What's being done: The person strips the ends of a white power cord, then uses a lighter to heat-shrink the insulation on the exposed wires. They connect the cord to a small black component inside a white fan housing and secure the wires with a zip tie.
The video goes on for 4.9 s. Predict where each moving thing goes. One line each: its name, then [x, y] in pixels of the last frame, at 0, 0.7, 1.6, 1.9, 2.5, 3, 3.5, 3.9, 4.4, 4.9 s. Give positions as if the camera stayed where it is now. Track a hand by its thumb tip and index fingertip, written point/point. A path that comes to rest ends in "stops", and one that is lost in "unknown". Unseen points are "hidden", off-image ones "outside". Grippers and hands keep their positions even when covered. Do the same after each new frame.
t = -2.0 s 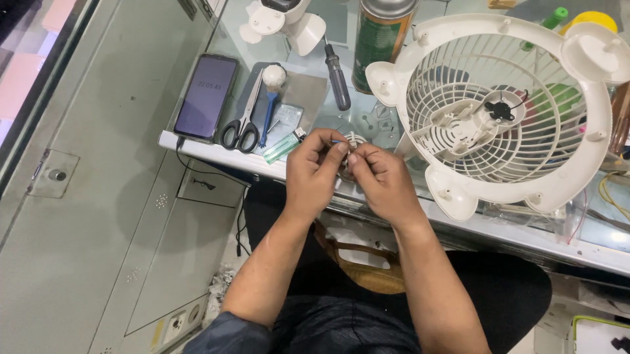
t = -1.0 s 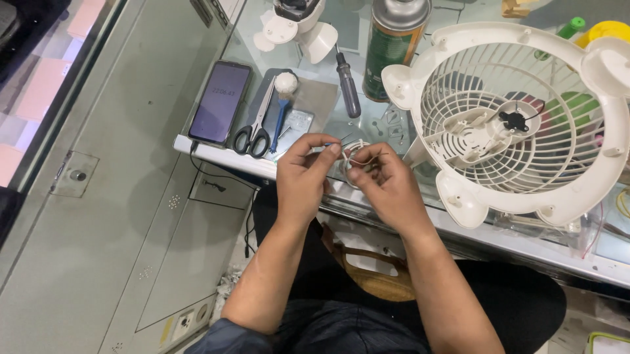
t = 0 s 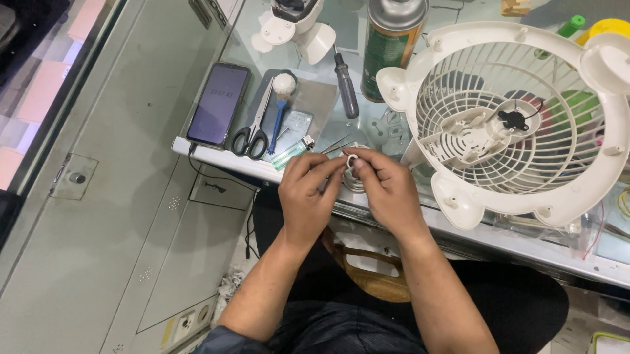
coiled white power cord: [353, 167] [353, 161] [357, 161] [357, 160] [355, 159] [359, 164] [372, 162] [375, 162] [376, 158] [375, 151]
left hand: [341, 164]/[345, 156] [338, 154]/[341, 157] [332, 156]/[351, 134] [349, 168]/[356, 154] [343, 168]/[343, 188] [346, 201]/[354, 190] [349, 185]/[355, 187] [347, 167]/[330, 186] [343, 158]/[341, 175] [254, 156]/[245, 137]
right hand: [357, 161]/[344, 153] [348, 169]/[343, 173] [362, 164]/[357, 161] [359, 164]/[353, 163] [354, 173]/[348, 168] [342, 209]/[348, 211] [357, 192]/[372, 208] [364, 193]/[382, 210] [369, 185]/[376, 205] [367, 175]/[358, 181]

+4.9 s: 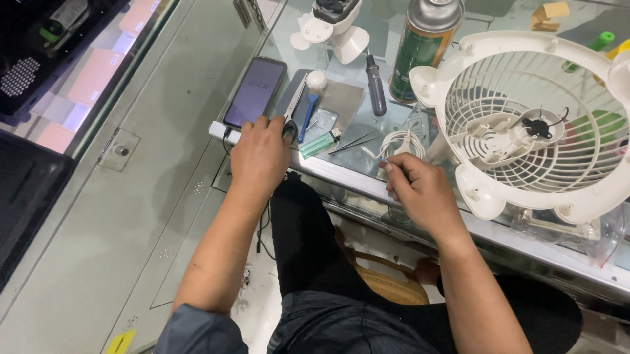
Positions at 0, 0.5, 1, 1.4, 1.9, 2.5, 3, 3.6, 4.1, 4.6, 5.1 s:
black-handled scissors: [289, 115] [292, 116] [346, 225] [359, 217] [364, 192] [332, 205] [307, 111] [325, 117] stops
short blue insulation sleeve: hidden hidden hidden hidden hidden hidden hidden hidden hidden [412, 269] [429, 269]
short brown insulation sleeve: hidden hidden hidden hidden hidden hidden hidden hidden hidden [393, 142] [417, 176]
left hand: [286, 142]/[280, 124] [279, 136]/[273, 129] [358, 261]/[365, 235] [369, 238]/[370, 231] [374, 208]/[377, 206] [344, 223]/[351, 212] [291, 130]/[281, 126] [378, 157]/[393, 149] [395, 170]/[396, 163] [389, 144]/[392, 142] [411, 169]/[408, 167]
right hand: [392, 167]/[383, 172] [392, 167]/[389, 166] [399, 166]/[391, 170] [406, 159]/[400, 164] [390, 169]/[380, 170] [395, 170]/[389, 173] [401, 172]/[394, 171] [401, 169]/[394, 166] [396, 172]/[389, 169] [412, 267]/[406, 261] [446, 272]/[444, 274]

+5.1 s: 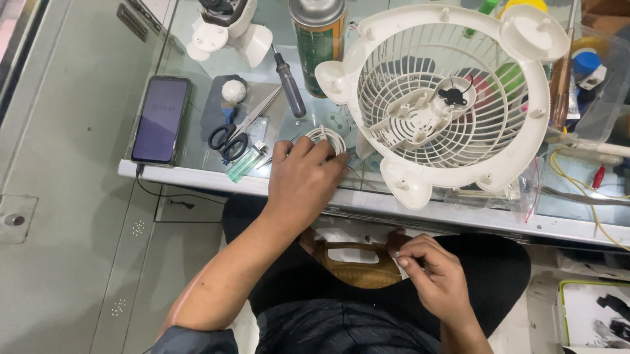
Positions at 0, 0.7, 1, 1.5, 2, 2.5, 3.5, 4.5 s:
green lighter: [246, 162] [258, 154] [261, 144] [405, 66] [443, 55] [439, 58] [420, 47] [454, 20]
short blue insulation sleeve: [382, 262] [407, 257] [529, 202] outside [505, 43] [488, 37] hidden [501, 23]
left hand: [345, 163]/[340, 161] [262, 156]/[256, 140] [260, 147]/[258, 134] [394, 36]/[409, 53] [495, 42]/outside [466, 29]/[470, 34] [458, 26]/[424, 62] [466, 11]/[478, 25]
right hand: [401, 257]/[399, 259] [403, 260]/[397, 254] [519, 197]/[518, 193] outside [516, 41]/[518, 35] [506, 36]/[505, 35] [559, 16]/outside [512, 43]/[510, 42]

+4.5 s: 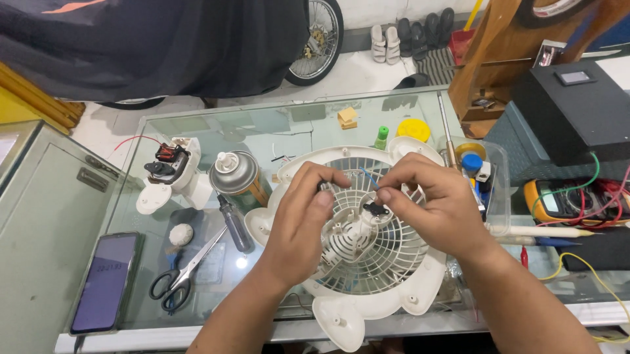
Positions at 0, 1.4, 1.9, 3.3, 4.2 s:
green lighter: [324, 192] [332, 219] [333, 219] [333, 215] [296, 194]
short blue insulation sleeve: [369, 178] [352, 213] [347, 210] [356, 217] [361, 223]
left hand: [326, 191]/[348, 188] [330, 205]/[336, 234] [326, 204]/[337, 223] [330, 201]/[337, 226] [283, 170]/[318, 191]
right hand: [382, 192]/[381, 190] [364, 223]/[362, 217] [363, 224]/[360, 217] [365, 225]/[361, 214] [372, 231]/[369, 225]

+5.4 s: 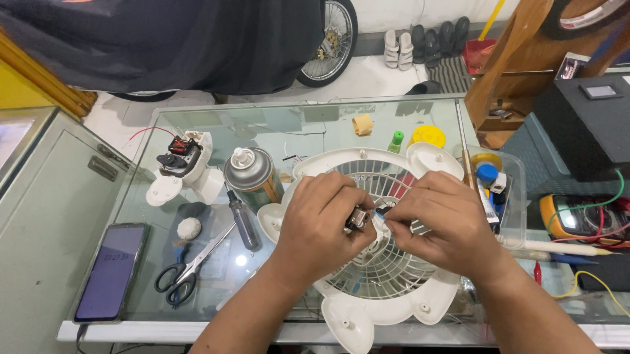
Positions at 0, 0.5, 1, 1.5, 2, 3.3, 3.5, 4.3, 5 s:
green lighter: [355, 219] [331, 217] [316, 201] [372, 237] [281, 276] outside outside [357, 195] [359, 239]
short blue insulation sleeve: [380, 215] [402, 183] [410, 183] [362, 221] [310, 262] hidden hidden hidden hidden
short brown insulation sleeve: hidden hidden hidden hidden hidden hidden outside [404, 188] [395, 218]
left hand: [366, 206]/[369, 204] [359, 203]/[350, 206] [333, 184]/[335, 183] [393, 240]/[385, 228] [296, 275]/[294, 269] [285, 319]/[296, 326] outside [389, 193]/[390, 187] [390, 216]/[386, 217]
right hand: [384, 217]/[387, 222] [410, 188]/[414, 183] [419, 179]/[423, 180] [389, 227]/[399, 218] [383, 243]/[385, 228] [417, 192]/[409, 187] [400, 214]/[392, 204] [422, 202]/[419, 200] [402, 217]/[403, 220]

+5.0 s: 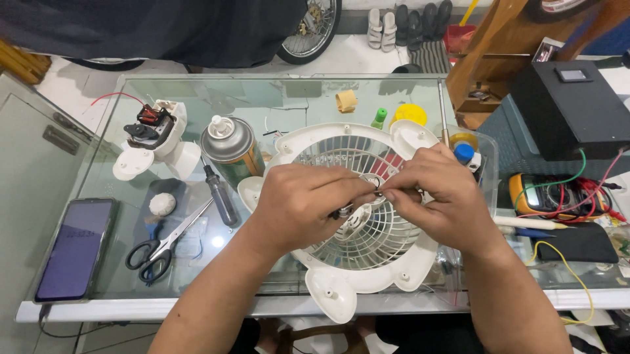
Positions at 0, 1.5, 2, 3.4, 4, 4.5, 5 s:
green lighter: [342, 211] [321, 195] [351, 160] [342, 180] [344, 198] [340, 199] [345, 205]
short brown insulation sleeve: [377, 192] hidden hidden [370, 173] [373, 196] [367, 196] [366, 201]
left hand: [372, 189]/[369, 190] [356, 187]/[318, 203] [365, 167]/[381, 145] [352, 177]/[360, 175] [358, 179]/[346, 215] [345, 179]/[348, 212] [351, 187]/[355, 216]
right hand: [383, 191]/[384, 194] [370, 191]/[373, 193] [409, 168]/[402, 172] [383, 183]/[379, 174] [394, 198]/[387, 201] [384, 206]/[378, 204] [381, 209]/[373, 208]

